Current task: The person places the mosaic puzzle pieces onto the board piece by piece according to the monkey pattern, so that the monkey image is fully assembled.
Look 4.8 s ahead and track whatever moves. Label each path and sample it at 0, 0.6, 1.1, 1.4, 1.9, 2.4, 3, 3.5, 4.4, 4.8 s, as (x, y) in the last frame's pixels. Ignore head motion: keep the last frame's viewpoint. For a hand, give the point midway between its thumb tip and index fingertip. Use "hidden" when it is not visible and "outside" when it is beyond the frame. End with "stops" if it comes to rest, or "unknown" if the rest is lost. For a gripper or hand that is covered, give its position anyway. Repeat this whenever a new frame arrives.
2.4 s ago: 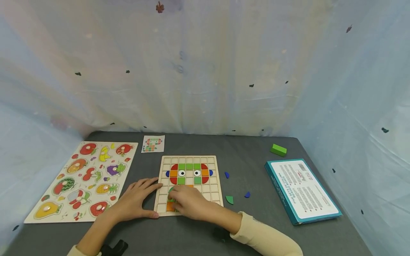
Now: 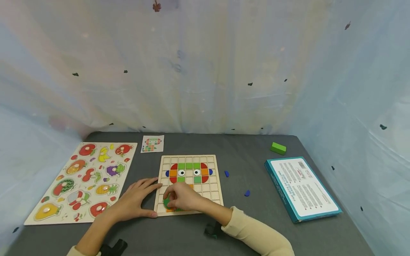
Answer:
blue semicircle puzzle piece: (247, 193) (247, 193) (247, 193) (247, 193) (247, 193) (247, 193) hidden hidden (164, 193) (164, 199)
right hand: (163, 203) (163, 206) (158, 225) (159, 224) (164, 222) (176, 214) (243, 193) (230, 190) (158, 200) (161, 205)

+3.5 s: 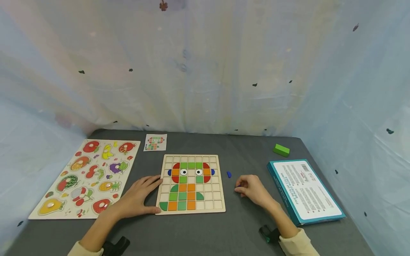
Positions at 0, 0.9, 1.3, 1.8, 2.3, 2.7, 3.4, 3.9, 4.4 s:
right hand: (232, 191) (160, 198) (163, 204) (157, 211) (154, 215) (155, 214) (167, 201) (222, 173) (216, 174)

